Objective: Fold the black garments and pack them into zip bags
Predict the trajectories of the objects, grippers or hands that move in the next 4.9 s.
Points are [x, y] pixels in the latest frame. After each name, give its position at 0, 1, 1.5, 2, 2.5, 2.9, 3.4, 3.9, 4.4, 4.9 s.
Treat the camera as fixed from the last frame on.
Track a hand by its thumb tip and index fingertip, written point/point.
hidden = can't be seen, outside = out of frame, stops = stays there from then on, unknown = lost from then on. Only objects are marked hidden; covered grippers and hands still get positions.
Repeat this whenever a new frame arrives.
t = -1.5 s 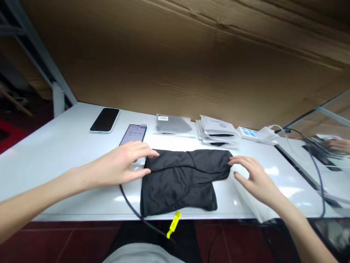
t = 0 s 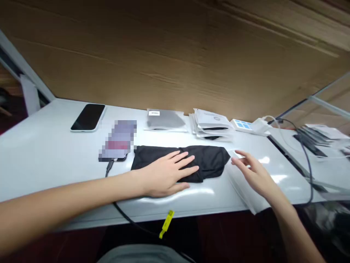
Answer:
black garment: [183, 162] [175, 166] [180, 165] [183, 163] [163, 169] [166, 174] [171, 170] [169, 176] [166, 175] [160, 170]
left hand: [189, 188]/[197, 169] [162, 184]/[159, 183] [171, 187]/[172, 176] [158, 165]/[157, 161] [157, 154]/[153, 139] [160, 153]/[164, 154] [162, 167]/[166, 153] unknown
right hand: [232, 158]/[231, 152] [201, 164]/[201, 149] [211, 164]/[210, 158] [204, 156]/[210, 144] [182, 159]/[183, 151] [171, 162]/[171, 159] [178, 157]/[178, 154] [176, 158]/[174, 157] [172, 167]/[170, 158] [194, 166]/[195, 155]

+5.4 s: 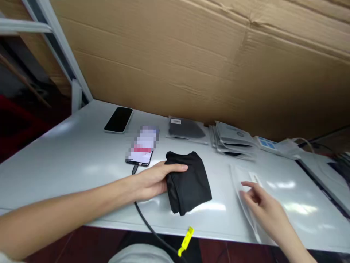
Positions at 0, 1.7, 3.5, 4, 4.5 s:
black garment: [188, 182] [170, 208] [181, 202] [189, 201] [190, 179]
frosted zip bag with label: [262, 201] [189, 169] hidden hidden [205, 184]
left hand: [188, 166]/[190, 166] [186, 167]/[189, 176] [191, 181]/[194, 183] [193, 179]/[197, 177] [185, 158]/[197, 170]
right hand: [240, 190]/[239, 187] [190, 193]/[179, 189] unknown

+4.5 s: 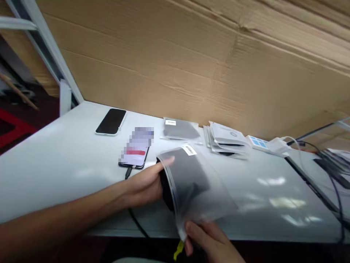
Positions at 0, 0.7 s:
black garment: [183, 181] [190, 170]
frosted zip bag with label: [198, 186] [202, 178]
left hand: [179, 161]/[190, 172] [182, 170]/[187, 168]
right hand: [186, 220]/[189, 254] [203, 194]/[207, 220]

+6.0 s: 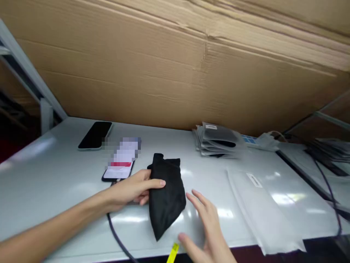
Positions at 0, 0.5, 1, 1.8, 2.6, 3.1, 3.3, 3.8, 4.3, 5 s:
black garment: hidden [187, 192] [181, 188] [181, 191] [190, 200] [209, 160] [187, 188] [182, 196] stops
right hand: [191, 227]/[191, 198] [219, 209]/[222, 189] [211, 190]/[207, 177] [219, 195]/[215, 181] [241, 250]/[232, 245] [282, 173]/[282, 170] [280, 228]/[275, 218] [244, 208]/[241, 189] [239, 187]/[235, 171] [207, 185]/[208, 170]

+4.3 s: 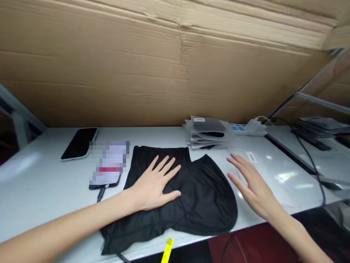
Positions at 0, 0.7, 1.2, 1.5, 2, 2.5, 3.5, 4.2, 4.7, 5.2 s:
black garment: [178, 196] [178, 196] [178, 196] [174, 188] [174, 187] [176, 184] [177, 171] [175, 187] [172, 182] [174, 183]
left hand: [180, 194]/[181, 166] [170, 197]/[173, 170] [156, 201]/[161, 178] [152, 197]/[155, 187] [148, 193]/[150, 189] [124, 230]/[126, 231] [112, 184]/[113, 198] [115, 220]/[119, 229] [105, 212]/[119, 215] [127, 194]/[131, 179]
right hand: [228, 175]/[224, 160] [198, 177]/[199, 162] [225, 172]/[227, 163] [225, 177]/[221, 173] [223, 179]/[221, 172] [209, 210]/[205, 207] [223, 194]/[219, 196] [219, 222]/[210, 214] [222, 207]/[214, 204] [219, 191]/[216, 191]

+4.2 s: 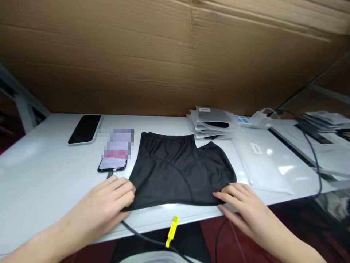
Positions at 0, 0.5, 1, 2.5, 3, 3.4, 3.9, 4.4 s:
black garment: [179, 172] [177, 167] [178, 168] [179, 159] [179, 162] [185, 163] [184, 166] [180, 169]
left hand: [125, 198]/[129, 206] [116, 190]/[128, 194] [135, 176]/[138, 163] [147, 129]/[147, 133] [144, 150]/[145, 155] [178, 169]/[185, 155] [201, 189]/[202, 158] [210, 188]/[211, 162]
right hand: [221, 203]/[213, 196] [226, 190]/[218, 187] [223, 176]/[219, 176] [186, 128]/[184, 131] [196, 145]/[193, 147] [231, 149]/[227, 150] [219, 149]/[214, 149] [231, 177]/[225, 164]

